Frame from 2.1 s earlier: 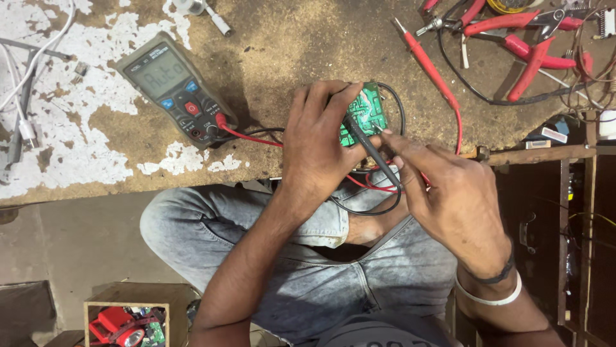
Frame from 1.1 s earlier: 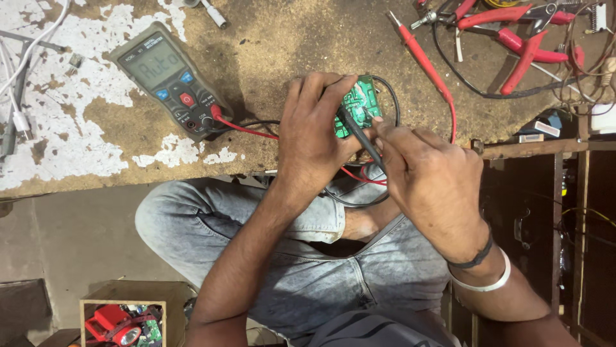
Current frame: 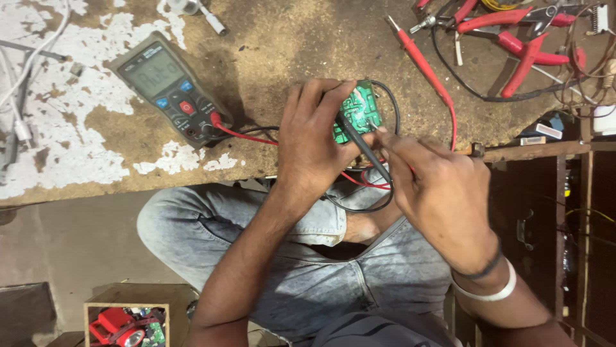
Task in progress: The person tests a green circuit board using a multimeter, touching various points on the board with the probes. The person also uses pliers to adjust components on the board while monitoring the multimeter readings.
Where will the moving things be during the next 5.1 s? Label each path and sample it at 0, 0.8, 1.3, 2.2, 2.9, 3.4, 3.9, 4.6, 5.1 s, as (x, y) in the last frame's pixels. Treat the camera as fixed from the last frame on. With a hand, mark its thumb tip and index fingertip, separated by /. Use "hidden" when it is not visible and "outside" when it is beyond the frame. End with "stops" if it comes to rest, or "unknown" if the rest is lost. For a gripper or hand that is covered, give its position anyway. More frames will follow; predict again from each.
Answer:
black multimeter probe: (351, 132) (352, 125) (350, 128) (349, 126) (347, 125) stops
small red-handled screwdriver: (395, 151) (398, 145) (397, 151) (394, 146) (398, 140) (391, 143) (391, 143) stops
right hand: (388, 150)/(382, 134) (392, 149)/(390, 133) (394, 155)/(385, 136) (389, 149)/(387, 133) (387, 145)/(382, 128) (388, 145)/(380, 125) (387, 146)/(377, 125) (389, 145)/(381, 126) (388, 140)/(380, 119)

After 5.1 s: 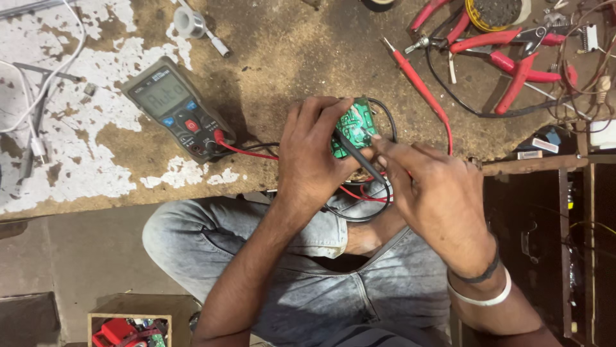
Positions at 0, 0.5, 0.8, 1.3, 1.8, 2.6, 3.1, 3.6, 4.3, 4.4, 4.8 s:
right hand: (389, 161)/(380, 141) (388, 163)/(376, 144) (393, 170)/(383, 150) (385, 166)/(380, 147) (391, 167)/(378, 143) (388, 169)/(377, 145) (395, 172)/(377, 147) (386, 164)/(378, 146) (388, 170)/(373, 150) (385, 168)/(376, 147) (385, 163)/(377, 144)

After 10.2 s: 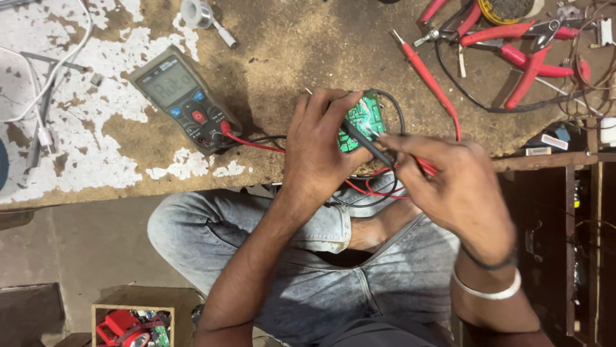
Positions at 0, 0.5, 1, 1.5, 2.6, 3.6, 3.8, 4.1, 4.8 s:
small red-handled screwdriver: (404, 152) (406, 156) (403, 152) (402, 154) (399, 162) (396, 162) (394, 159) (401, 156) (404, 153)
left hand: (377, 149)/(356, 94) (376, 145)/(356, 90) (376, 146)/(357, 91) (377, 148)/(357, 92) (373, 144)/(366, 83) (374, 148)/(360, 81) (372, 149)/(359, 82) (374, 148)/(361, 85) (369, 151)/(364, 87)

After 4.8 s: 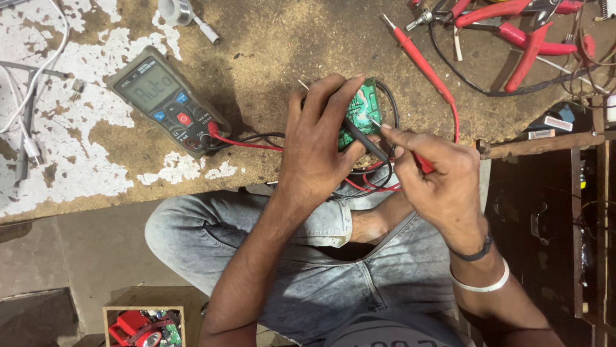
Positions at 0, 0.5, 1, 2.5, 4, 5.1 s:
green circuit board: (358, 113) (357, 115) (358, 112) (366, 102) (364, 101) (367, 95)
black multimeter probe: (346, 122) (345, 122) (346, 121) (353, 111) (354, 109) (352, 106)
small red-handled screwdriver: (402, 146) (404, 148) (406, 127) (426, 121) (446, 96) (404, 26)
left hand: (366, 144)/(357, 77) (364, 147)/(363, 80) (359, 145)/(365, 80) (363, 134)/(367, 65) (370, 135)/(363, 55) (374, 126)/(362, 53)
right hand: (402, 152)/(389, 132) (400, 155)/(387, 133) (420, 138)/(401, 126) (425, 126)/(411, 114) (427, 94)/(431, 64) (402, 126)/(373, 99)

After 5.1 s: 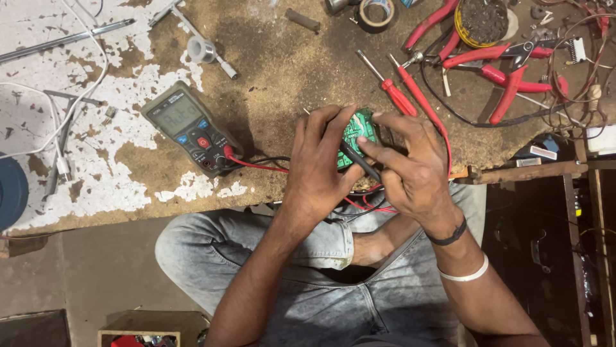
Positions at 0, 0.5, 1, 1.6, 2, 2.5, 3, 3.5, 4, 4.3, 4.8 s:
green circuit board: (356, 138) (358, 140) (366, 139) (368, 118) (351, 128) (355, 125) (349, 127) (343, 129) (337, 132) (346, 138) (355, 136)
black multimeter probe: (344, 147) (347, 150) (324, 159) (288, 174) (292, 174) (316, 163) (375, 148) (355, 139) (295, 175) (300, 168) (310, 170)
left hand: (364, 164)/(350, 105) (360, 170)/(355, 106) (343, 147)/(341, 112) (299, 162)/(280, 113) (307, 156)/(290, 106) (335, 135)/(326, 99) (390, 147)/(376, 112) (364, 139)/(357, 112) (318, 151)/(312, 117) (322, 142)/(315, 111) (330, 142)/(326, 109)
right hand: (388, 163)/(361, 141) (394, 153)/(388, 116) (379, 151)/(391, 125) (389, 126)/(394, 97) (375, 136)/(379, 91) (375, 130)/(378, 94) (283, 117)/(267, 69) (300, 146)/(286, 103) (351, 139)/(348, 91) (363, 133)/(357, 90) (366, 134)/(365, 93)

